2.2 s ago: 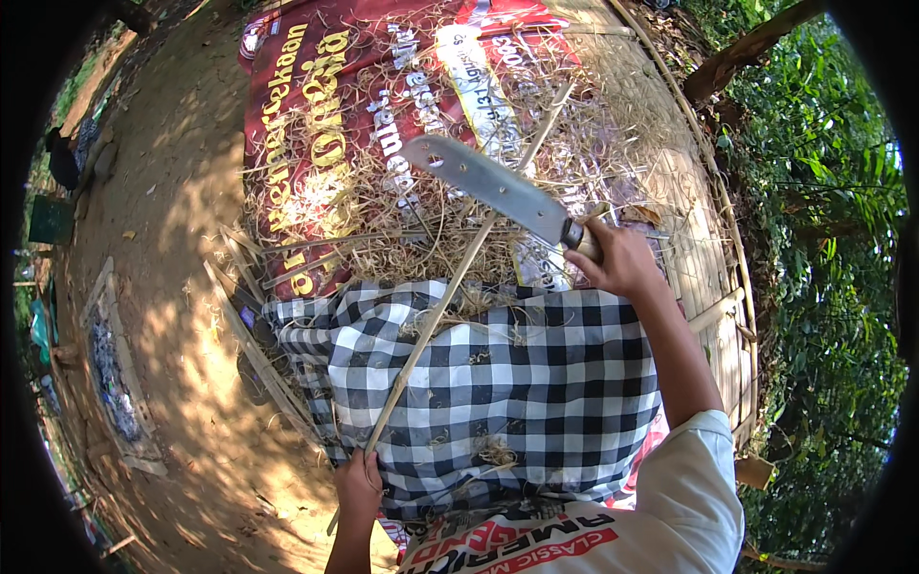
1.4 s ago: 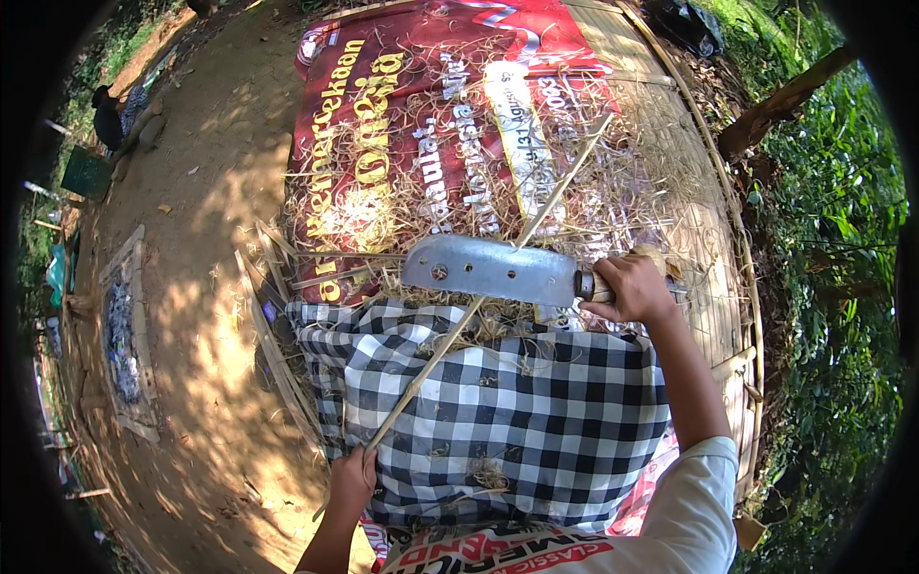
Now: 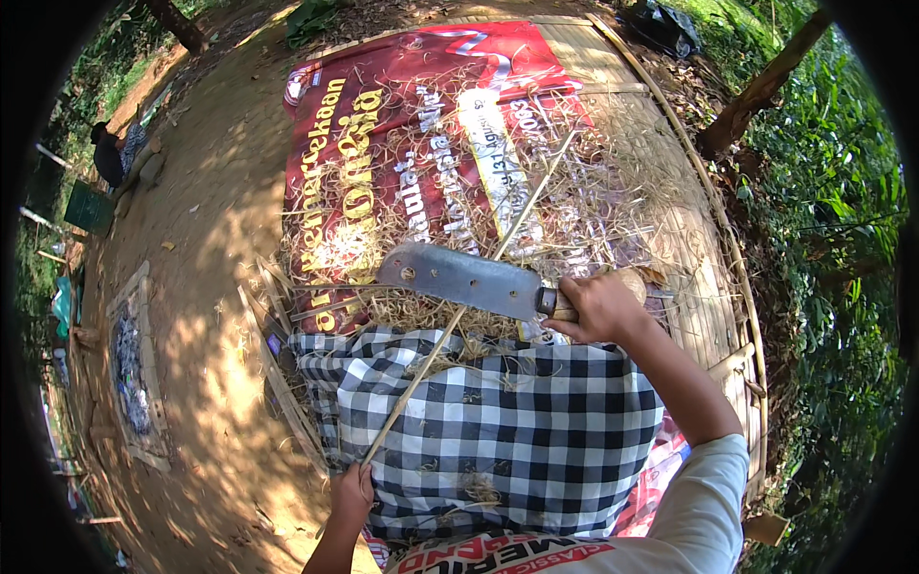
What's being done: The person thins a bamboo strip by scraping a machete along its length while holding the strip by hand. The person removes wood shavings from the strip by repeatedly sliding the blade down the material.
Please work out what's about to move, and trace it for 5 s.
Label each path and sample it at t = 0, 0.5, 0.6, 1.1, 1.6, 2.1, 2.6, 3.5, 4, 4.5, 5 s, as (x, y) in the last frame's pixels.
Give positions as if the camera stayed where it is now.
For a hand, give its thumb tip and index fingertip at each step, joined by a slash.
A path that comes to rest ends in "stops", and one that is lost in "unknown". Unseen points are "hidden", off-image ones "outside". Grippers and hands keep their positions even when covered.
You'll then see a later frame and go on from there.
machete with wooden handle: (503, 288) (560, 208) (523, 244) (598, 194) (589, 201) (675, 261) (603, 305) (602, 288) (605, 296) (602, 286) (588, 290)
long thin bamboo strip: (459, 314) (465, 318) (467, 304) (477, 320) (467, 305) (446, 286) (297, 194) (521, 228) (528, 257) (450, 266) (525, 272)
left hand: (369, 466)/(365, 475) (371, 465)/(365, 473) (370, 465)/(365, 473) (372, 459)/(366, 470) (369, 460)/(365, 470) (365, 455)/(367, 467) (288, 366)/(304, 381) (426, 412)/(424, 425) (433, 432)/(430, 447) (415, 433)/(411, 458) (434, 446)/(427, 469)
right hand: (553, 319)/(577, 290) (595, 267)/(623, 256) (570, 295)/(599, 277) (626, 246)/(655, 244) (629, 261)/(655, 247) (656, 299)/(653, 303) (589, 338)/(585, 341) (506, 359)/(523, 345) (523, 340)/(537, 338) (526, 355)/(535, 350) (514, 355)/(527, 345)

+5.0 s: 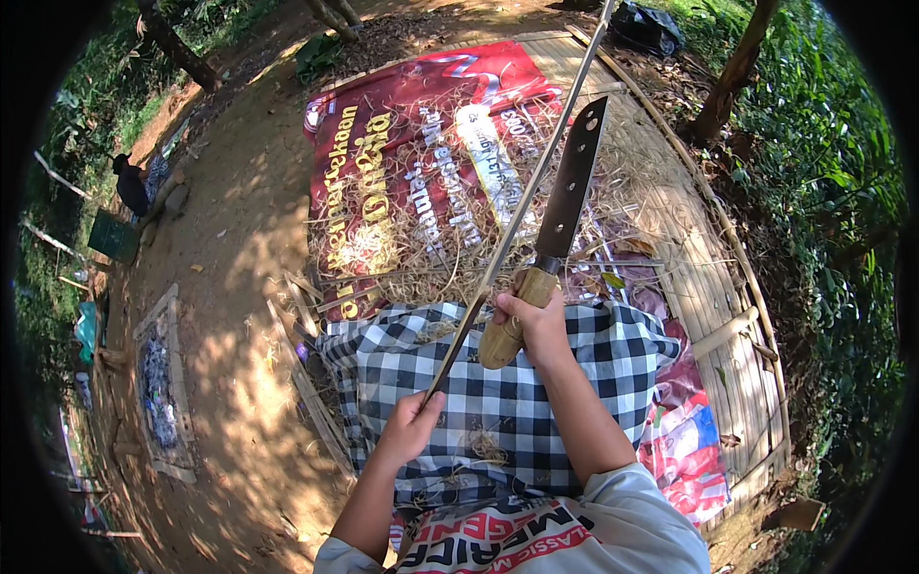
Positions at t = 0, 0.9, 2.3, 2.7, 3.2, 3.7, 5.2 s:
machete with wooden handle: (554, 237) (640, 220) (491, 281) (447, 321) (425, 370) (474, 303) (440, 342)
long thin bamboo strip: (508, 237) (487, 227) (456, 311) (448, 329) (453, 332) (458, 330) (446, 330)
left hand: (439, 395)/(433, 420) (409, 386)/(416, 421) (384, 431)/(378, 439) (389, 435)/(383, 443) (393, 435)/(385, 444) (393, 435)/(386, 441) (394, 441)/(387, 454)
right hand: (498, 295)/(510, 289) (597, 274)/(608, 260) (512, 371)/(521, 358) (480, 389)/(502, 378) (466, 403)/(489, 376) (516, 338)/(535, 314) (480, 361)/(500, 337)

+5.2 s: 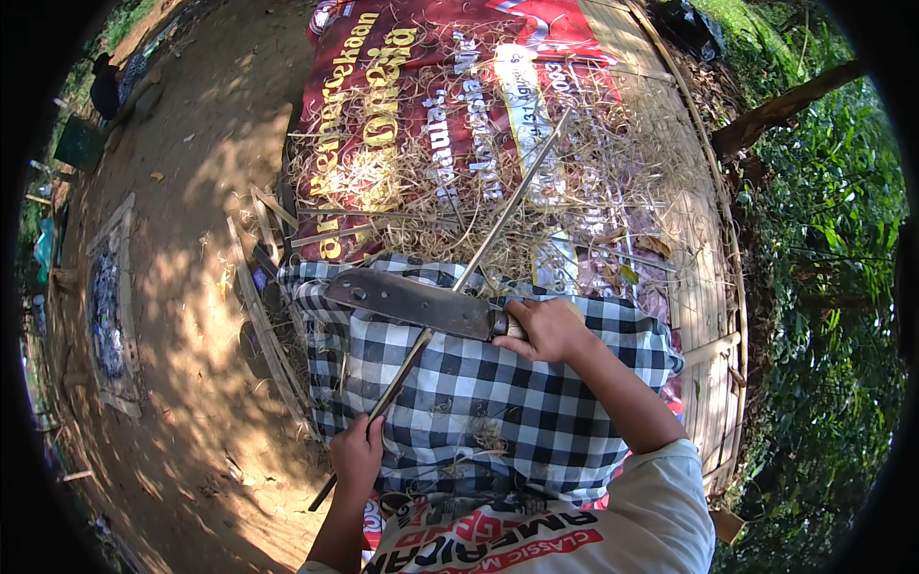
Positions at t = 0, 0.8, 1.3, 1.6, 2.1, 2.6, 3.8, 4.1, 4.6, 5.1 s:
machete with wooden handle: (448, 311) (519, 229) (529, 205) (583, 185) (543, 221) (701, 205) (476, 299) (467, 317) (483, 301) (542, 249)
long thin bamboo strip: (451, 294) (454, 291) (449, 297) (449, 308) (454, 296) (466, 275) (453, 262) (456, 274) (461, 271) (469, 278)
right hand: (495, 343)/(516, 316) (551, 275)/(573, 265) (558, 246)/(578, 240) (604, 222)/(625, 222) (566, 254)/(593, 244) (686, 223)/(692, 238) (522, 335)/(535, 307) (504, 351)/(528, 319) (526, 328)/(546, 297) (581, 279)/(603, 259)

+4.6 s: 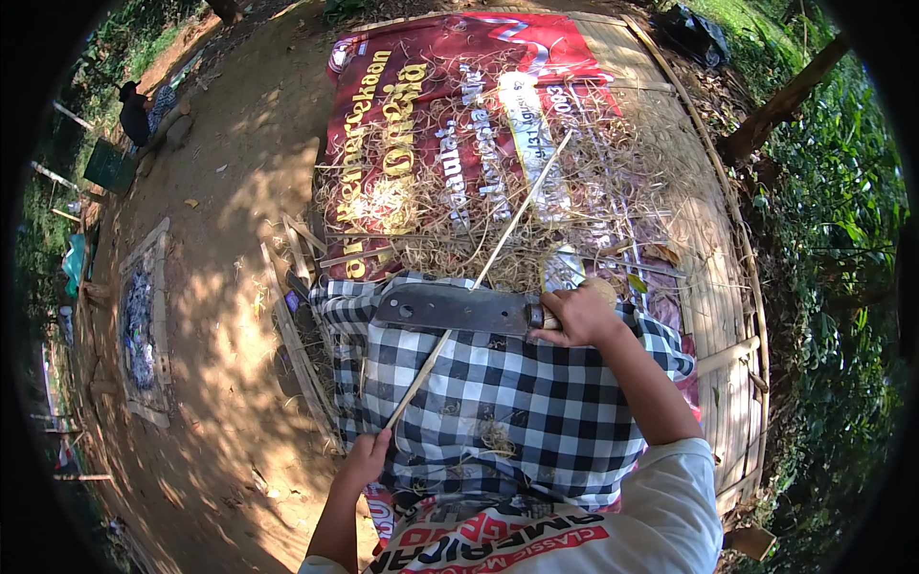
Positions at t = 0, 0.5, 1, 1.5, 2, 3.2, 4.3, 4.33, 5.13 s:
machete with wooden handle: (491, 311) (546, 261) (505, 287) (530, 232) (535, 232) (507, 288) (639, 199) (638, 195) (539, 288)
long thin bamboo strip: (475, 287) (482, 292) (478, 286) (487, 287) (488, 280) (488, 280) (512, 296) (510, 297) (507, 281)
right hand: (532, 335)/(551, 306) (584, 287)/(606, 268) (540, 321)/(566, 291) (566, 267)/(590, 242) (564, 276)/(588, 251) (543, 309)/(567, 281) (659, 239)/(682, 235) (658, 241)/(679, 237) (600, 295)/(602, 273)

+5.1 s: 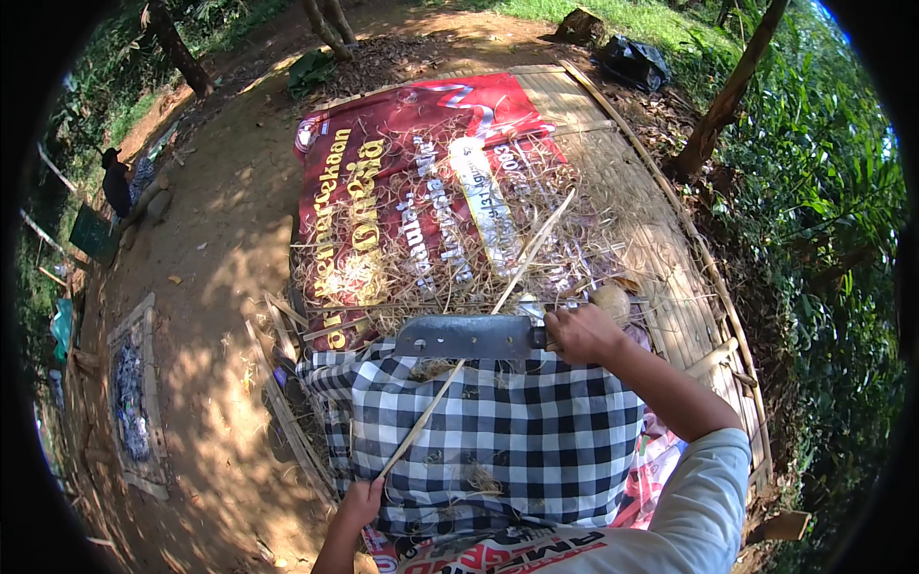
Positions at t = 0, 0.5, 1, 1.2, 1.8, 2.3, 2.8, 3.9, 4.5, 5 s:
machete with wooden handle: (505, 337) (663, 257) (572, 259) (544, 278) (487, 301) (460, 368) (525, 275) (537, 287) (499, 312) (482, 336)
long thin bamboo strip: (478, 336) (479, 327) (461, 359) (443, 366) (445, 361) (461, 371) (462, 373) (465, 380) (462, 372) (464, 369)
left hand: (380, 479)/(374, 495) (384, 475)/(378, 495) (388, 489)/(384, 497) (385, 494)/(382, 501) (389, 495)/(383, 504) stops
right hand: (564, 334)/(561, 314) (662, 291)/(667, 298) (564, 321)/(565, 317) (540, 338)/(541, 336) (495, 363)/(507, 357) (500, 388)/(521, 359) (552, 325)/(571, 312) (575, 319)/(591, 294) (541, 330)/(561, 303) (530, 356)/(546, 326)

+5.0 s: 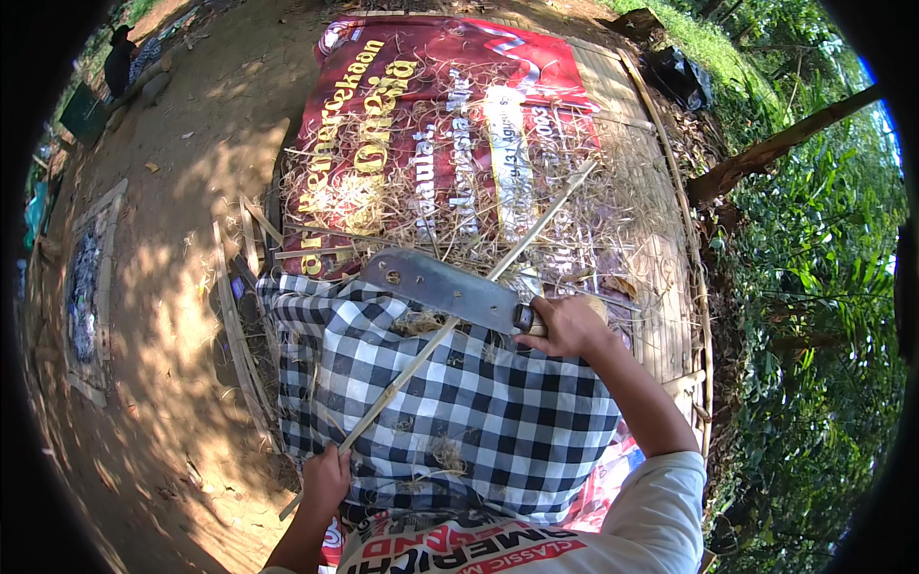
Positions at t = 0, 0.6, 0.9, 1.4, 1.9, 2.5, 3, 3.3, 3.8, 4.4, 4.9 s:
machete with wooden handle: (478, 300) (634, 243) (559, 244) (502, 239) (406, 333) (411, 348) (441, 341) (461, 329) (612, 240) (500, 240) (527, 264)
long thin bamboo strip: (445, 329) (432, 281) (425, 289) (401, 238) (431, 269) (449, 282) (453, 284) (448, 281) (446, 267) (450, 270) (457, 273)
left hand: (347, 451)/(338, 455) (341, 444)/(337, 454) (338, 441)/(332, 454) (327, 406)/(323, 418) (337, 410)/(334, 436) (351, 412)/(345, 437) (357, 412)/(352, 438) (353, 416)/(353, 437) (349, 410)/(345, 438) stops
right hand: (525, 336)/(547, 308) (631, 286)/(646, 299) (543, 300)/(550, 300) (511, 327)/(514, 312) (458, 378)/(458, 342) (459, 367)/(473, 336) (483, 356)/(498, 326) (507, 336)/(526, 312) (595, 293)/(606, 281) (516, 301)/(523, 281) (518, 325)/(527, 312)

